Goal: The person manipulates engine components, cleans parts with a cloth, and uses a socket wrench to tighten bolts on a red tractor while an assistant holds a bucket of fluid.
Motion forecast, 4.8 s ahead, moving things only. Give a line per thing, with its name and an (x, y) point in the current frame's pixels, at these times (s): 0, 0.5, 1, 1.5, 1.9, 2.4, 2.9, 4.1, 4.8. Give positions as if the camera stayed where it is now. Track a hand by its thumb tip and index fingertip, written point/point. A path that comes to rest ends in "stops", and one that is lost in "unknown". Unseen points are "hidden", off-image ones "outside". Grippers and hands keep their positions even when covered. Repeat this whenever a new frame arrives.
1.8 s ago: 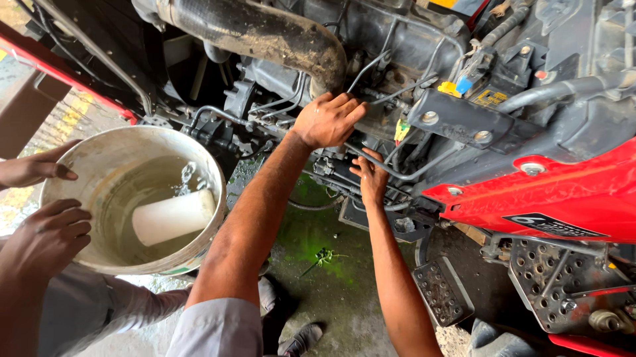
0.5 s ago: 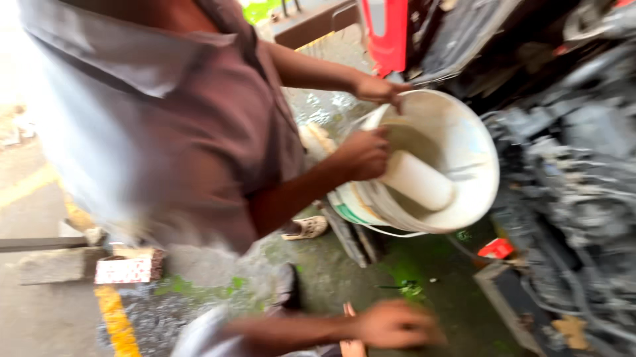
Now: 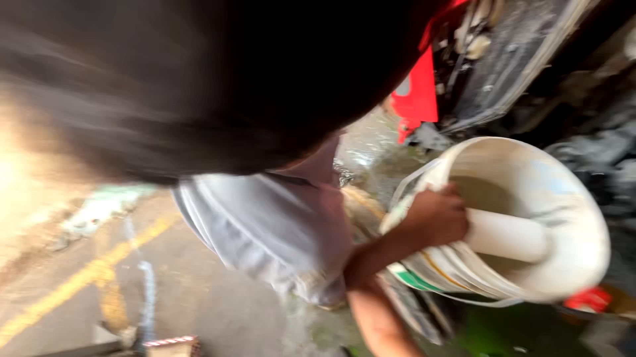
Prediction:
left hand: (444, 230)/(436, 216) outside/(402, 353) outside outside outside outside outside outside outside
right hand: (296, 252)/(302, 263) (438, 354)/outside outside outside outside outside outside outside outside

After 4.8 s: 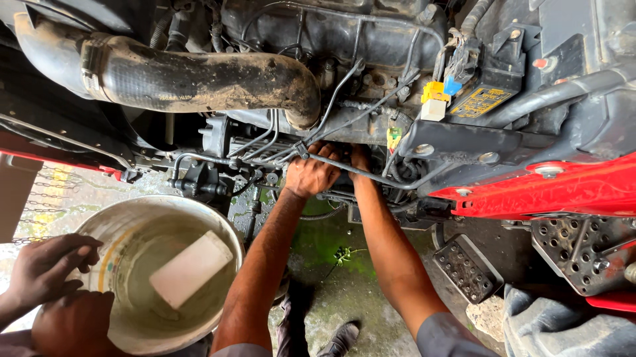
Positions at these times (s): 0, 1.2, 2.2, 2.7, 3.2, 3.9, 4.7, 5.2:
T-handle socket wrench with yellow band: (582, 236) (582, 236) (582, 236) (582, 236) (598, 187) outside outside (435, 301)
left hand: (336, 167)/(336, 151) (335, 168)/(335, 154) (334, 176)/(337, 166) (494, 290)/(495, 263) (496, 305)/(496, 289) (438, 260)/(437, 248) (493, 255)/(495, 248) (370, 250)/(377, 260)
right hand: (352, 135)/(348, 139) (350, 141)/(346, 140) (341, 205)/(339, 202) (463, 267)/(455, 252) (574, 186)/(581, 181) outside outside/(623, 322) (449, 326)/(442, 309)

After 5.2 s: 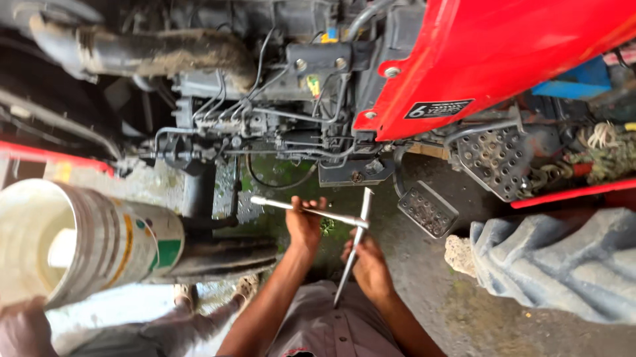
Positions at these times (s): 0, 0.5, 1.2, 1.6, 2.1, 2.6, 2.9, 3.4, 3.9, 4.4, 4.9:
T-handle socket wrench with yellow band: (328, 213) (335, 216) (317, 154) (314, 147) (312, 147) (307, 151) (308, 152) (315, 150) (316, 149) (312, 149) (308, 146)
left hand: (294, 197)/(301, 204) (320, 198)/(323, 199) (315, 156)/(309, 142) (302, 157)/(306, 142) (351, 169)/(352, 153) (249, 160)/(260, 169) (261, 160)/(271, 170) (357, 150)/(354, 158) (360, 160)/(357, 164) (314, 168)/(320, 160) (289, 155)/(295, 152)
right hand: (360, 246)/(356, 235) (366, 233)/(353, 228) (317, 174)/(318, 163) (316, 170)/(319, 148) (320, 154)/(306, 147) (323, 168)/(319, 167) (319, 181)/(323, 176) (307, 172)/(311, 180) (318, 162)/(321, 153) (318, 169)/(316, 155) (307, 179)/(315, 147)

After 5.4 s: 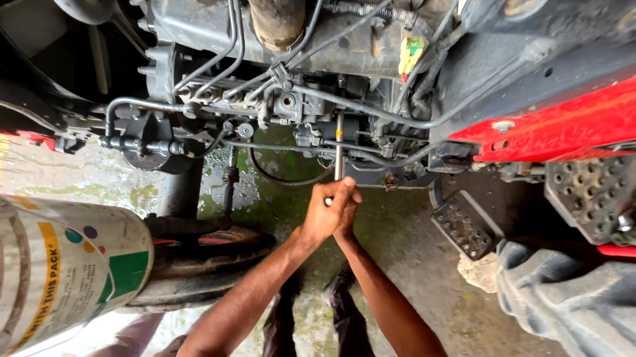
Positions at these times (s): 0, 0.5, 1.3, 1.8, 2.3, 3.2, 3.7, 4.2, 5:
T-handle socket wrench with yellow band: (339, 161) (340, 150) (341, 160) (334, 161) (332, 162) (333, 161) (333, 164) (332, 160) (340, 204)
left hand: (352, 180)/(358, 199) (376, 172)/(375, 189) (341, 179)/(354, 189) (278, 169)/(295, 174) (290, 164)/(295, 192) (307, 167)/(306, 196) (307, 169)/(306, 198) (311, 170)/(313, 199) (294, 211)/(316, 203)
right hand: (334, 187)/(331, 190) (320, 194)/(320, 192) (324, 195)/(343, 169) (327, 200)/(336, 154) (343, 189)/(346, 190) (341, 190)/(349, 198) (340, 192)/(345, 201) (339, 192)/(339, 196) (334, 246)/(332, 237)

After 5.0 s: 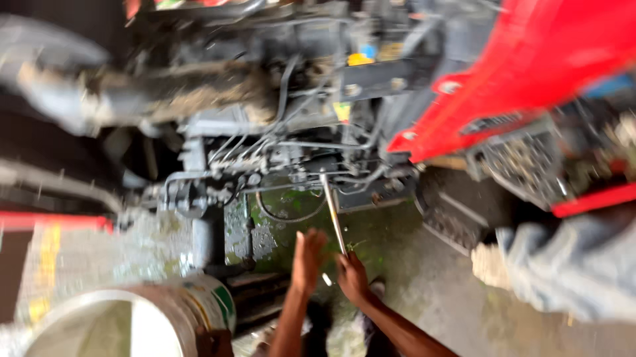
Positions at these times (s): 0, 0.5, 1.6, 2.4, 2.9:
T-handle socket wrench with yellow band: (336, 226) (333, 269) (508, 250) (509, 202) (587, 253)
small clear plastic bottle with red cap: hidden hidden (538, 87) (453, 136) outside
left hand: (296, 235)/(315, 228) (334, 255)/(341, 262) (517, 274)/(519, 254) (492, 119)/(468, 116) (596, 188)/(602, 169)
right hand: (339, 261)/(335, 253) (378, 348)/(383, 337) (490, 231)/(492, 226) (499, 191)/(519, 180) outside

